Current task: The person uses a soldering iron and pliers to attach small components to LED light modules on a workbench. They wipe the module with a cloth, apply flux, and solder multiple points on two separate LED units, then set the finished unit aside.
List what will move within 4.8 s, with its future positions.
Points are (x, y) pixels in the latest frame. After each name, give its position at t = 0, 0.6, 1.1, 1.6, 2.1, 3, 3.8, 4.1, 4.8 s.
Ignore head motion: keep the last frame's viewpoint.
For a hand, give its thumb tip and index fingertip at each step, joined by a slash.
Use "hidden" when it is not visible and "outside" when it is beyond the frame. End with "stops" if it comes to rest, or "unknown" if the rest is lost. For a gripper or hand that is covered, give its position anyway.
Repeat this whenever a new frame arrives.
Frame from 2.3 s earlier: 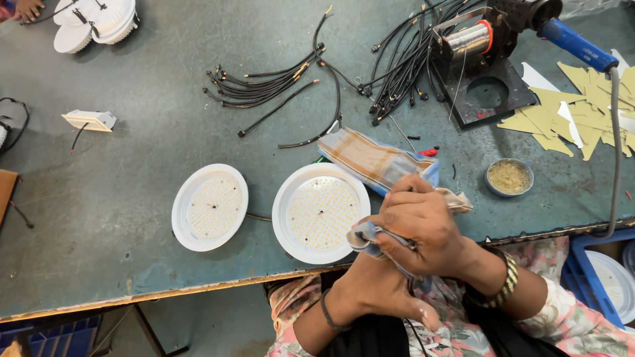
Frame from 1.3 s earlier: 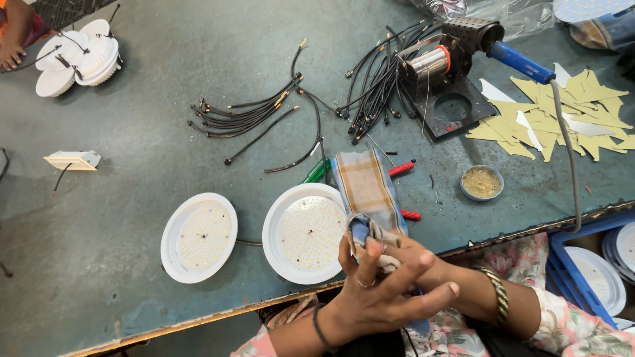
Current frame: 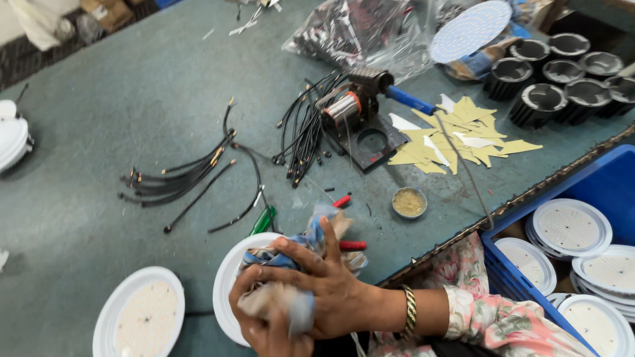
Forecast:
blue and tan plaid cloth: (293, 273) (131, 256) (54, 256) stops
round white LED module: (253, 288) (219, 275) (188, 267) (185, 269) (168, 277) (167, 275) (173, 280) (185, 279) (186, 270)
left hand: (280, 281)/(266, 270) (107, 255)/(67, 238) (190, 278)/(189, 270) (185, 274)/(185, 273) (165, 284)/(164, 284) (147, 279)/(148, 278) (161, 293)/(162, 281) (182, 301)/(183, 287) (186, 283)/(187, 276)
right hand: (284, 314)/(262, 289) (276, 269)/(274, 263) (220, 276)/(211, 243) (221, 264)/(204, 237) (208, 269)/(187, 246) (206, 268)/(185, 249) (200, 301)/(197, 243) (228, 266)/(200, 223) (217, 275)/(203, 230)

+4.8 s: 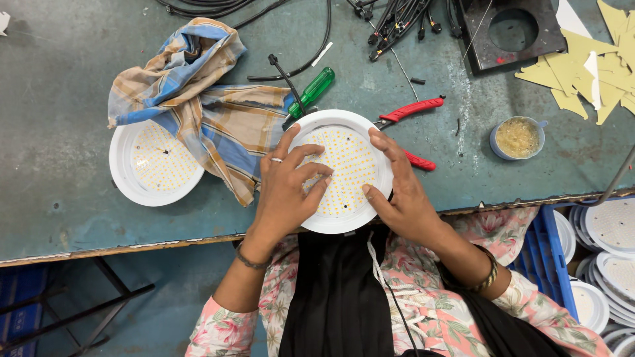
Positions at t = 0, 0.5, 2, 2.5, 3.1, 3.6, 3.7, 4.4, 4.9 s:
round white LED module: (333, 172) (321, 163) (311, 165) (309, 162) (312, 166) (294, 147) (289, 147) (286, 142) (304, 154)
left hand: (325, 182)/(328, 176) (310, 168)/(316, 166) (318, 201)/(310, 177) (331, 193)/(324, 163) (299, 175)/(307, 168) (288, 157)/(289, 153) (284, 155)/(285, 152) (281, 145)/(284, 144) (300, 161)/(301, 156)
right hand: (366, 189)/(375, 138) (364, 181)/(357, 135) (354, 182)/(345, 138) (353, 181)/(342, 135) (349, 150)/(322, 105) (303, 151)/(281, 110) (298, 144)/(273, 106) (293, 133)/(267, 86) (320, 132)/(315, 83)

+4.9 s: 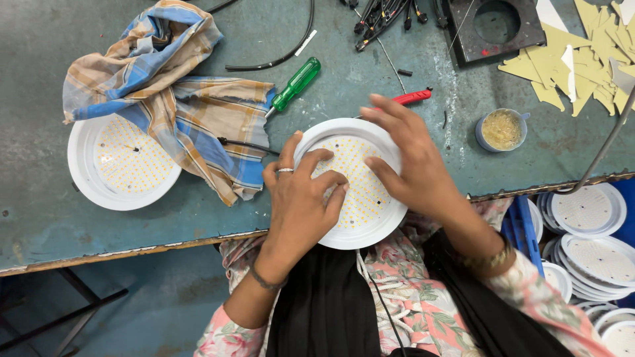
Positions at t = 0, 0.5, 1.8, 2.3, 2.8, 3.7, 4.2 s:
round white LED module: (345, 183) (360, 162) (340, 155) (341, 156) (347, 156) (346, 186) (323, 179)
small blue cup of flux: (501, 130) (501, 130) (501, 130) (501, 130) (501, 130) (407, 184) (393, 173)
left hand: (341, 191)/(342, 186) (343, 169)/(355, 166) (335, 165)/(334, 162) (334, 165)/(331, 164) (340, 162)/(335, 159) (341, 191)/(338, 188) (318, 183)/(316, 176)
right hand: (366, 161)/(368, 111) (410, 137)/(376, 95) (377, 117)/(339, 83) (379, 120)/(344, 82) (472, 140)/(503, 108) (390, 213)/(432, 156) (346, 202)/(356, 141)

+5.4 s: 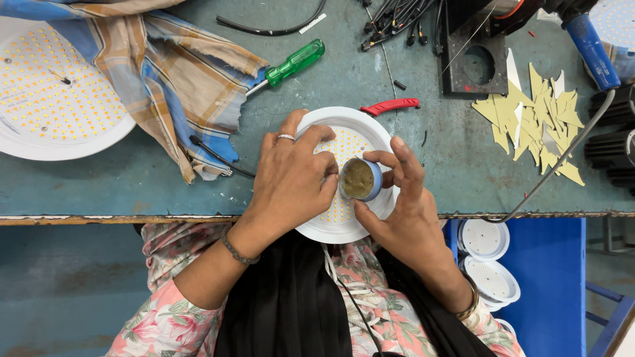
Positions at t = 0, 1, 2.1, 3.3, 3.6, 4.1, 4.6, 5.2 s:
round white LED module: (338, 175) (362, 176) (364, 172) (378, 177) (378, 177) (376, 186) (369, 189) (369, 173)
small blue cup of flux: (360, 179) (423, 179) (424, 176) (455, 167) stops
blue-handled soldering iron: (585, 40) (585, 40) (585, 40) (585, 40) (585, 40) (585, 40) (615, 87) (553, 201)
left hand: (332, 177)/(328, 174) (358, 177)/(354, 176) (361, 174)/(354, 172) (369, 178)/(366, 178) (369, 180)/(365, 179) (369, 187)/(365, 185) (362, 190)/(360, 187) (359, 174)/(356, 175)
right hand: (358, 203)/(402, 139) (421, 200)/(498, 151) (424, 196)/(497, 142) (461, 184)/(520, 150) (485, 167)/(536, 142) (563, 108)/(587, 90) (593, 65)/(596, 59) (526, 192)/(542, 185)

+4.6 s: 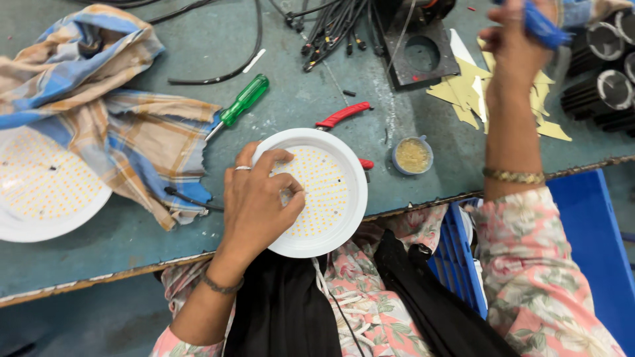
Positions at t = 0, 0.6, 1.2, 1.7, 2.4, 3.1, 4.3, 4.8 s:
round white LED module: (306, 192) (301, 177) (299, 177) (297, 178) (296, 180) (295, 179) (309, 186) (292, 184)
blue-handled soldering iron: (533, 20) (464, 165) (393, 179) (405, 174) (389, 180) (394, 172) (375, 161) (374, 165)
left hand: (298, 195)/(295, 192) (291, 180)/(288, 181) (289, 183)/(287, 183) (287, 183)/(285, 183) (287, 184)/(284, 186) (286, 181)/(282, 183) (257, 189)/(236, 169) (241, 177)/(232, 142)
right hand: (515, 3)/outside (460, 157)/(478, 145) (376, 175)/(384, 172) (388, 168)/(398, 166) (371, 175)/(376, 172) (375, 168)/(381, 163) (347, 184)/(361, 158) (343, 183)/(362, 158)

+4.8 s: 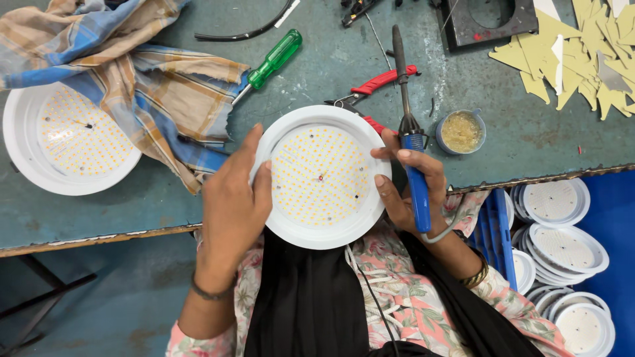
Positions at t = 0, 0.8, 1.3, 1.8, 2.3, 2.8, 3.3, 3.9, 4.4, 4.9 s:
round white LED module: (320, 177) (325, 174) (321, 166) (317, 161) (315, 159) (317, 154) (317, 155) (317, 156) (328, 157) (344, 158)
blue-handled soldering iron: (416, 167) (391, 167) (387, 157) (383, 152) (381, 150) (383, 143) (384, 143) (385, 144) (397, 158) (408, 165)
left hand: (267, 165)/(258, 127) (320, 168)/(323, 153) (311, 184)/(327, 169) (311, 181)/(314, 157) (312, 180)/(317, 164) (319, 177)/(321, 164) (314, 179)/(315, 168) (317, 180)/(314, 169) (334, 167)/(333, 162) (344, 162)/(335, 164)
right hand: (377, 177)/(401, 153) (384, 174)/(378, 155) (378, 166)/(375, 144) (373, 162)/(371, 138) (372, 159)/(369, 134) (374, 155)/(372, 129) (374, 154)/(372, 127) (374, 155)/(372, 128) (386, 164)/(387, 146) (395, 178)/(400, 156)

